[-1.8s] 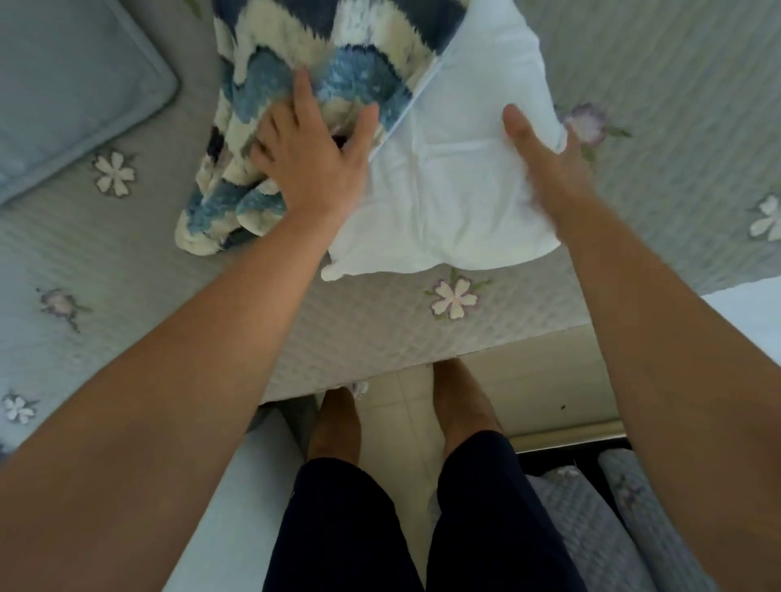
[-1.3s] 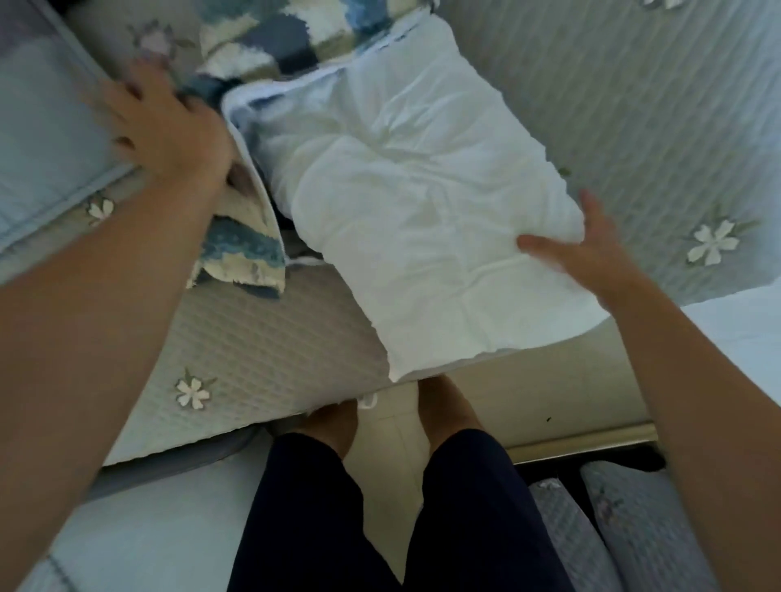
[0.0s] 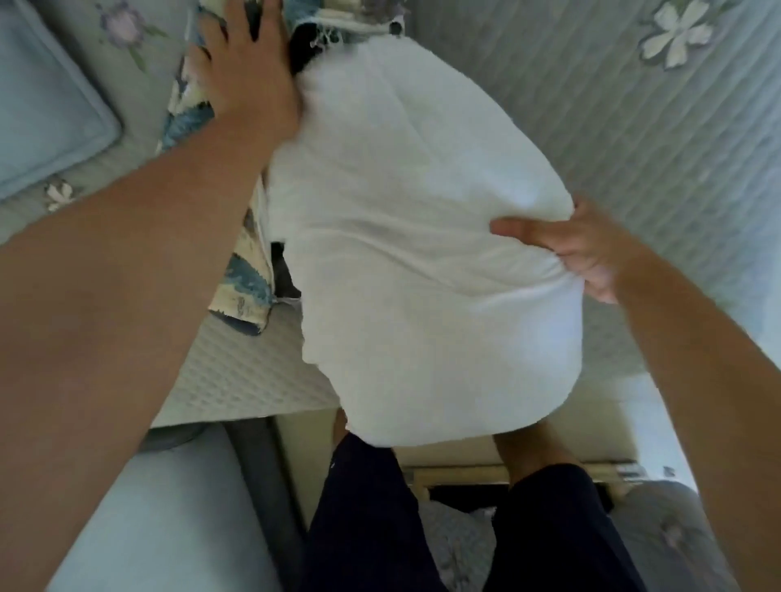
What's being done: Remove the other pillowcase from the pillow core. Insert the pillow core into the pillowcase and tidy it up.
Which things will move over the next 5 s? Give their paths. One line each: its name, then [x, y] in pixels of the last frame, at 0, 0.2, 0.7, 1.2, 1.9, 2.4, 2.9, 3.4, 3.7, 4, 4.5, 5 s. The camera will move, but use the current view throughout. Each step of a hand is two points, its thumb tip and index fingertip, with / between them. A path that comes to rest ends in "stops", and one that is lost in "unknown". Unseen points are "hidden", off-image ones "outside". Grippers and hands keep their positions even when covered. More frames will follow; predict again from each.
white pillow core: [427, 244] [509, 277] [569, 205] [606, 134] [679, 141] stops
blue and cream zigzag pillowcase: [207, 110] [255, 117] [307, 130] [307, 130] [251, 131] [137, 115] [131, 65] [138, 137] stops
gray pillowcase with purple quilted side: hidden hidden hidden hidden hidden outside outside outside outside outside [286, 83] [283, 162]
left hand: [276, 81]/outside [322, 109]/[284, 23] [589, 93]/[500, 78] [532, 190]/[518, 150] [217, 107]/[215, 32] outside outside outside [241, 37]/outside [254, 207]/[248, 193] [285, 253]/[278, 237] [265, 258]/[209, 264]
right hand: [491, 236]/[494, 211] [648, 248]/[641, 238] outside [625, 239]/[693, 163] [313, 101]/[344, 39] [274, 24]/outside [320, 39]/outside [332, 26]/outside outside [364, 106]/[365, 111] [407, 177]/[418, 185] [380, 167]/[415, 88]

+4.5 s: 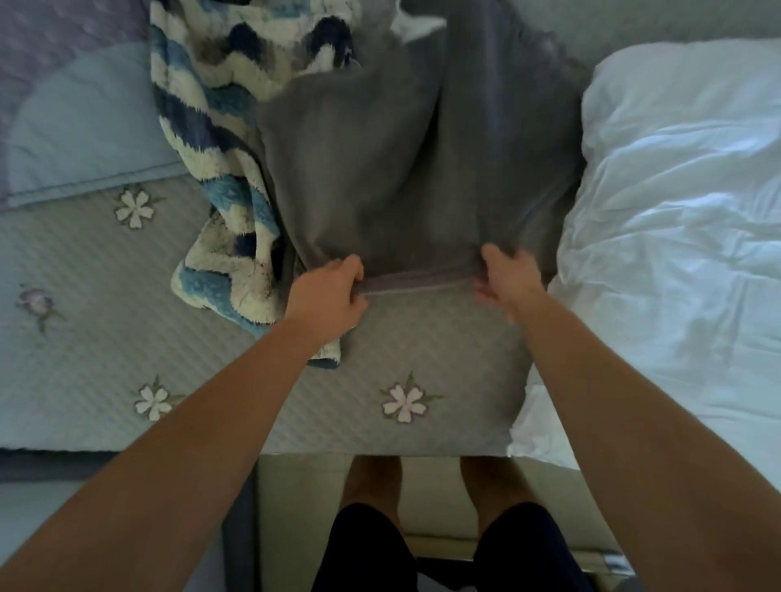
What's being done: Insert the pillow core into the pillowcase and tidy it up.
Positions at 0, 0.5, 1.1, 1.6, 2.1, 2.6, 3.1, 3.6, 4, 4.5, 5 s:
gray pillowcase with purple quilted side: [415, 159] [394, 219] [368, 203] [331, 229] [376, 126] [406, 173] [410, 189] [413, 189] [403, 187] [400, 191] [418, 190]
left hand: [359, 295]/[356, 279] [335, 296]/[279, 292] [228, 63]/[205, 39] [222, 161]/[173, 139] outside [374, 330]/[385, 310] [376, 273]/[376, 251] [395, 188]/[389, 212] [418, 176]/[416, 178] [353, 80]/[314, 60] [416, 309]/[424, 254]
right hand: [481, 247]/[486, 256] [460, 236]/[501, 178] [422, 320]/[458, 325] [389, 166]/[421, 168] [517, 105]/[527, 112] [471, 303]/[499, 279] [479, 263]/[494, 260] [456, 251]/[462, 234] [444, 259]/[435, 239] [487, 230]/[497, 226] [505, 288]/[504, 269]

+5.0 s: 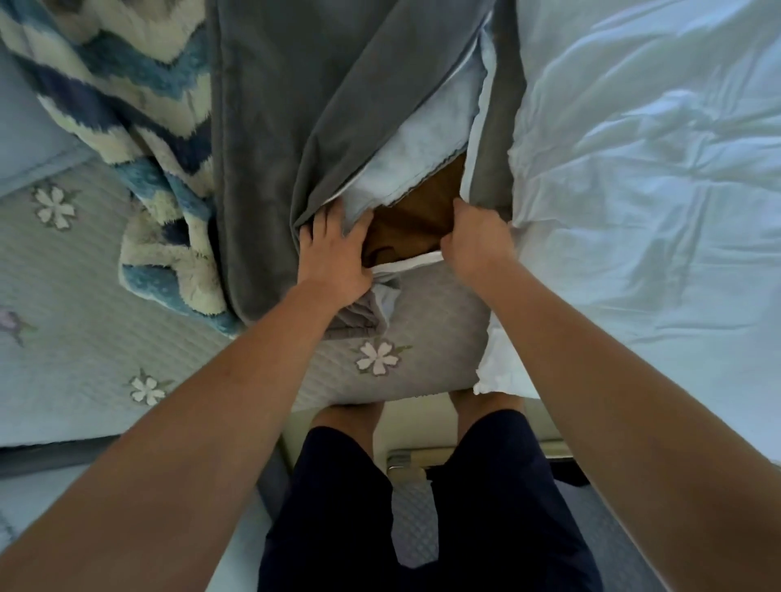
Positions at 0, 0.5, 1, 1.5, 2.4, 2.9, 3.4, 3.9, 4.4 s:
white pillow core: [653, 183] [683, 168] [691, 220] [571, 262] [517, 241] [473, 231] [475, 256] [476, 261] [460, 259]
gray pillowcase with purple quilted side: [336, 140] [342, 117] [342, 117] [342, 117] [313, 116] [298, 100] [336, 92] [375, 76] [357, 87]
left hand: [367, 268]/[366, 207] [547, 114]/[502, 98] [631, 180]/[545, 151] [483, 193]/[456, 182] [394, 78]/[374, 49] [380, 4]/[370, 6] [470, 27]/[458, 50] [361, 154]/[340, 151] [284, 142]/[288, 138]
right hand: [455, 232]/[455, 209] outside outside/[777, 195] [624, 214]/[644, 202] [542, 140]/[546, 135] [442, 145]/[504, 85] [454, 87]/[477, 59] [474, 126]/[489, 104] [426, 130]/[446, 105]

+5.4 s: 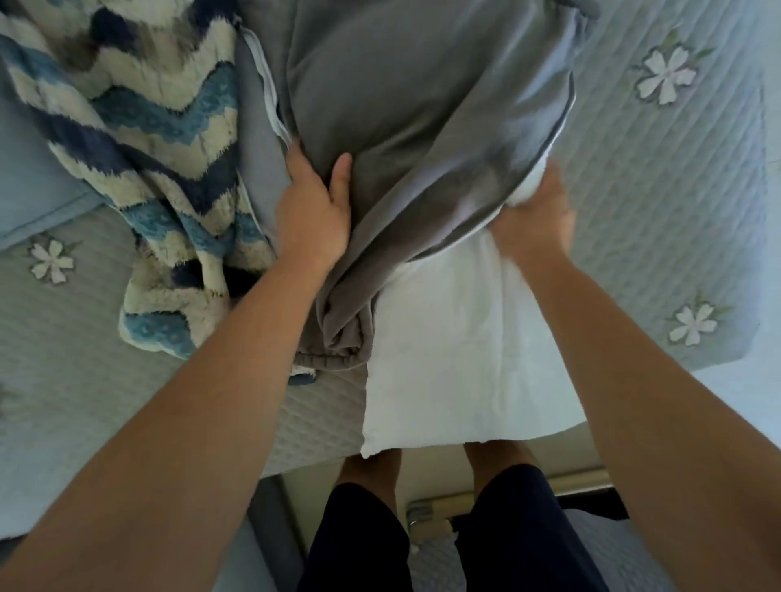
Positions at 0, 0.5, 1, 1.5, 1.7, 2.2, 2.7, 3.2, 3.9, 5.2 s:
white pillow core: [464, 299] [478, 280] [493, 260] [468, 239] [451, 220] [459, 214] [433, 216] [431, 230] [439, 301] [538, 195]
gray pillowcase with purple quilted side: [409, 134] [393, 135] [372, 135] [344, 90] [290, 170] [275, 163] [272, 125] [287, 83] [370, 101] [416, 95]
left hand: [343, 153]/[294, 132] [313, 207]/[298, 239] [283, 203]/[273, 249] [370, 142]/[346, 148] [227, 15]/[230, 55] [242, 11]/[228, 33] [280, 57]/[277, 120] [329, 67]/[329, 123] [441, 193]/[441, 169] [379, 242]/[348, 235]

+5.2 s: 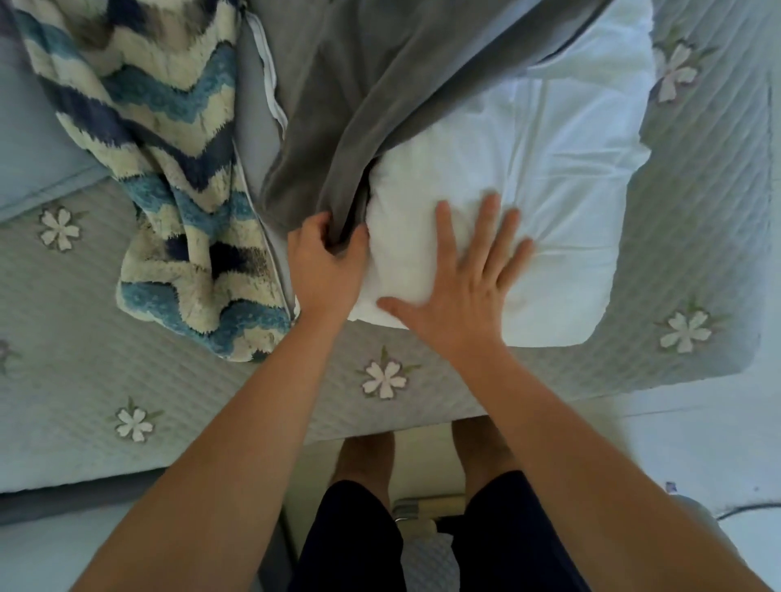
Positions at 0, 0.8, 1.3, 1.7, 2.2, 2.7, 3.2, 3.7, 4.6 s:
white pillow core: [519, 183] [529, 165] [610, 144] [561, 212] [557, 258] [563, 293] [571, 297] [559, 273] [521, 286]
gray pillowcase with purple quilted side: [403, 79] [368, 110] [362, 146] [379, 180] [366, 233] [363, 254] [369, 259] [369, 238] [402, 261]
left hand: [361, 224]/[334, 217] [382, 245]/[360, 219] [372, 309]/[382, 284] [407, 342]/[397, 339] [433, 355]/[430, 341] [437, 367]/[434, 351] [436, 338]/[425, 337] [410, 308]/[399, 298] [392, 355]/[390, 346]
right hand: [386, 293]/[450, 206] [440, 265]/[486, 187] [680, 197]/[779, 72] [618, 254]/[640, 165] [595, 319]/[617, 254] [626, 324]/[628, 297] [508, 394]/[527, 337] [529, 323]/[547, 262] [458, 383]/[482, 315]

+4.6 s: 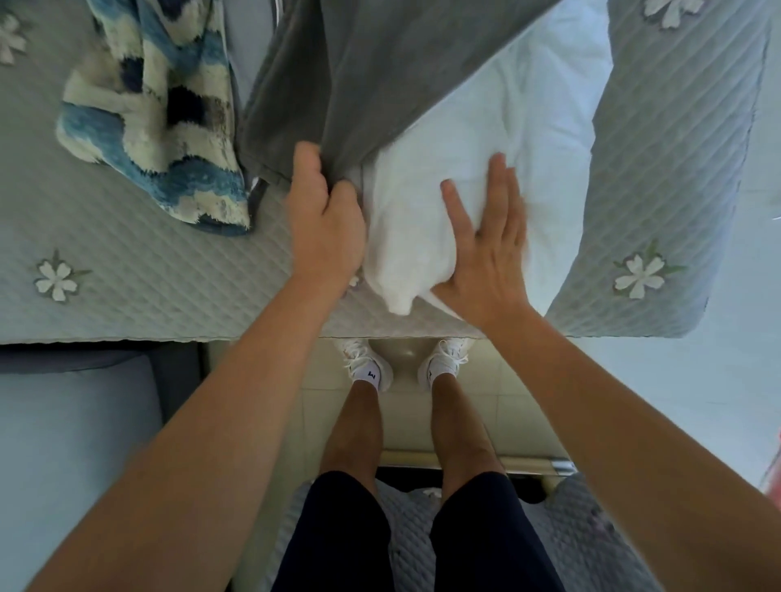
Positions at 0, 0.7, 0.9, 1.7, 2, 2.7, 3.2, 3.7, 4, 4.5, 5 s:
white pillow core: [488, 153] [493, 152] [461, 148] [414, 74] [440, 118] [514, 72] [464, 160] [473, 171] [492, 141] [465, 125] [407, 138]
gray pillowcase with purple quilted side: [366, 67] [378, 18] outside [273, 40] outside [356, 22] outside outside outside outside outside
left hand: [340, 192]/[339, 176] [371, 140]/[340, 173] [333, 107]/[304, 119] [314, 160]/[305, 187] [312, 162]/[289, 155] [443, 172]/[443, 192] [377, 86]/[371, 8] [436, 92]/[437, 68] [434, 3]/[400, 18] outside [412, 184]/[365, 151]
right hand: [406, 259]/[444, 182] [384, 132]/[386, 115] [368, 173]/[386, 108] [316, 139]/[399, 38] [373, 116]/[474, 49] [462, 103]/[486, 36] [451, 88]/[457, 120] [461, 79]/[485, 95] [467, 53]/[510, 48] outside [516, 158]/[547, 148]

